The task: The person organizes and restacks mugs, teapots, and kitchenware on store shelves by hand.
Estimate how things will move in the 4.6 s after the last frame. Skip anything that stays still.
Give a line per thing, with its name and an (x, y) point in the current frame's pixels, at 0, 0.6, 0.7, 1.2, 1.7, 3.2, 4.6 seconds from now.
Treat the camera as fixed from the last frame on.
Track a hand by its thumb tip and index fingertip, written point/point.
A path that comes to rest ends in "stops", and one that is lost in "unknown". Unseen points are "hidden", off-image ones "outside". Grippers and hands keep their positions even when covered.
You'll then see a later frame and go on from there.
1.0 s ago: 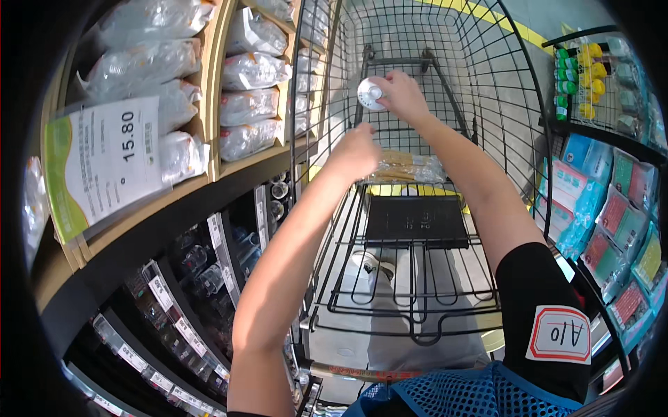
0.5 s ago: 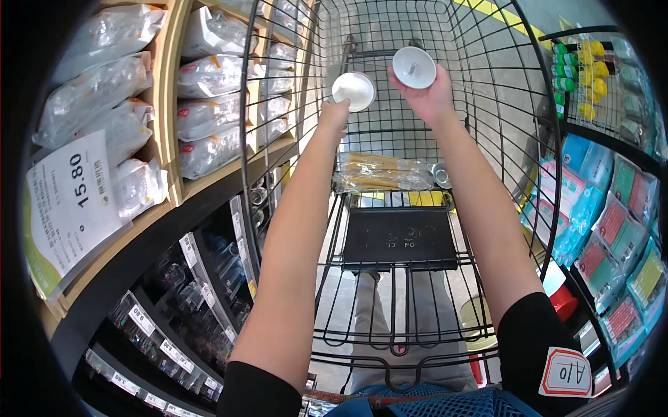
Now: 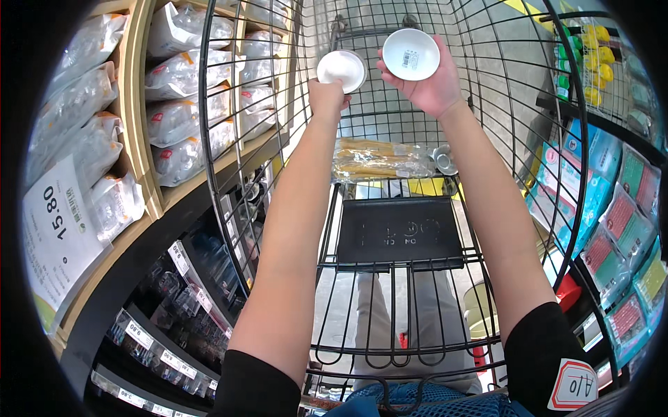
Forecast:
small white ceramic bowl: (410, 55) (408, 63) (408, 63) (409, 74) (394, 21) outside outside
white teacup with saucer: (341, 72) (343, 72) (342, 72) (347, 85) (329, 88) outside (109, 400)
left hand: (340, 81)/(329, 81) (340, 83)/(334, 80) (339, 82)/(333, 80) (337, 91)/(333, 79) (349, 84)/(354, 82) outside (119, 409)/(111, 395)
right hand: (433, 37)/(390, 38) (434, 41)/(387, 47) (434, 41)/(386, 48) (431, 51)/(389, 58) (437, 9)/(417, 3) outside outside

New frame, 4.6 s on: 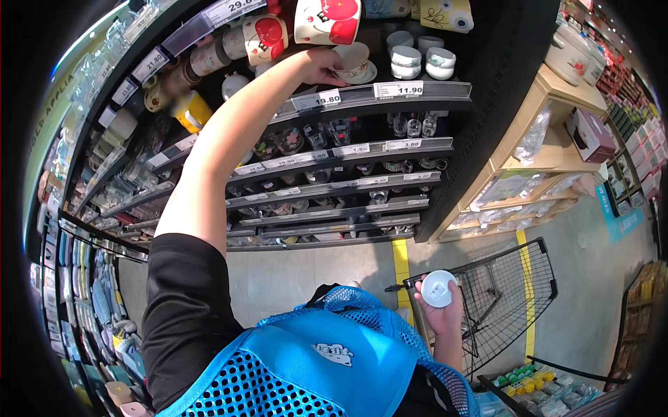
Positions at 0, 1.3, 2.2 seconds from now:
small white ceramic bowl: (438, 289) (446, 289) (367, 61)
left hand: (345, 68)/(346, 65) (346, 66)/(344, 69) (346, 75)/(354, 77)
right hand: (453, 280)/(433, 275) (463, 282)/(442, 274) (359, 72)/(370, 45)

